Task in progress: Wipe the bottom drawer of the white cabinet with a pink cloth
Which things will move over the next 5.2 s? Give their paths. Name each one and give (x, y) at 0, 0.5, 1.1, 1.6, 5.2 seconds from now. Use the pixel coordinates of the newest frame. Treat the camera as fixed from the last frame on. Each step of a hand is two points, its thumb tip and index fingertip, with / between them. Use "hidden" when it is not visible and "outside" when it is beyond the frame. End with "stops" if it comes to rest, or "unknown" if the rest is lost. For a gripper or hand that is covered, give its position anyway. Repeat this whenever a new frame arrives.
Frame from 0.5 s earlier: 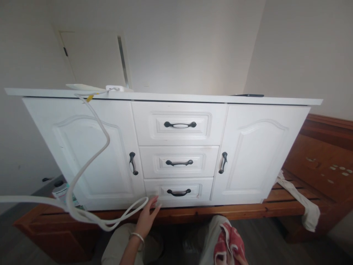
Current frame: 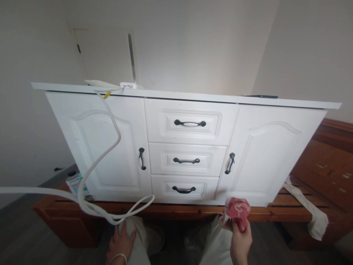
pink cloth: (238, 210) (215, 180) (152, 178) (180, 199) (227, 250)
clear plastic bottle with label: (77, 186) (77, 186) (77, 186) (77, 186) (123, 232)
black bottle cap: (72, 174) (72, 174) (72, 174) (72, 174) (108, 209)
left hand: (133, 228)/(124, 224) (134, 225)/(126, 223) (133, 225)/(124, 223) (133, 225)/(124, 225) (130, 221)/(121, 213)
right hand: (234, 218)/(239, 217) (210, 188)/(215, 183) (155, 188)/(153, 178) (187, 206)/(185, 198) (244, 238)/(247, 236)

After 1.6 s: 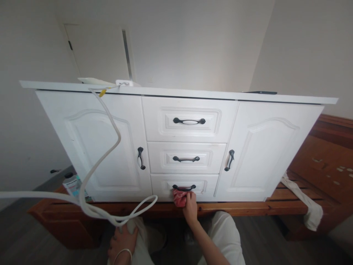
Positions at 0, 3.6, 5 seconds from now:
pink cloth: (180, 197) (228, 245) (228, 245)
clear plastic bottle with label: (74, 187) (123, 233) (183, 203)
black bottle cap: (68, 175) (107, 211) (184, 187)
left hand: (133, 225)/(125, 225) (131, 221)/(121, 214) (196, 206)/(181, 188)
right hand: (188, 204)/(185, 196) (243, 233)/(246, 231) (173, 182)/(191, 192)

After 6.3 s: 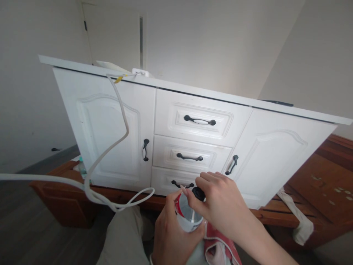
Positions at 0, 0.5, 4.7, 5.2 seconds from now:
black bottle cap: (198, 194) (194, 219) (227, 161) (212, 193)
right hand: (187, 186)/(199, 198) (193, 238)/(178, 212) (240, 159)/(224, 155) (214, 213)/(205, 182)

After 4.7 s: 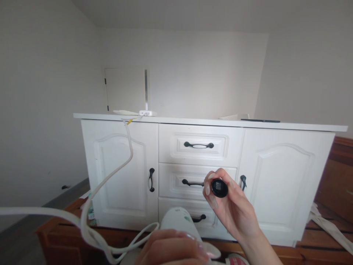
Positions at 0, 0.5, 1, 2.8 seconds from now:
black bottle cap: (219, 188) (206, 221) (189, 244) outside
right hand: (228, 184)/(216, 182) (210, 242)/(200, 210) outside/(178, 245) outside

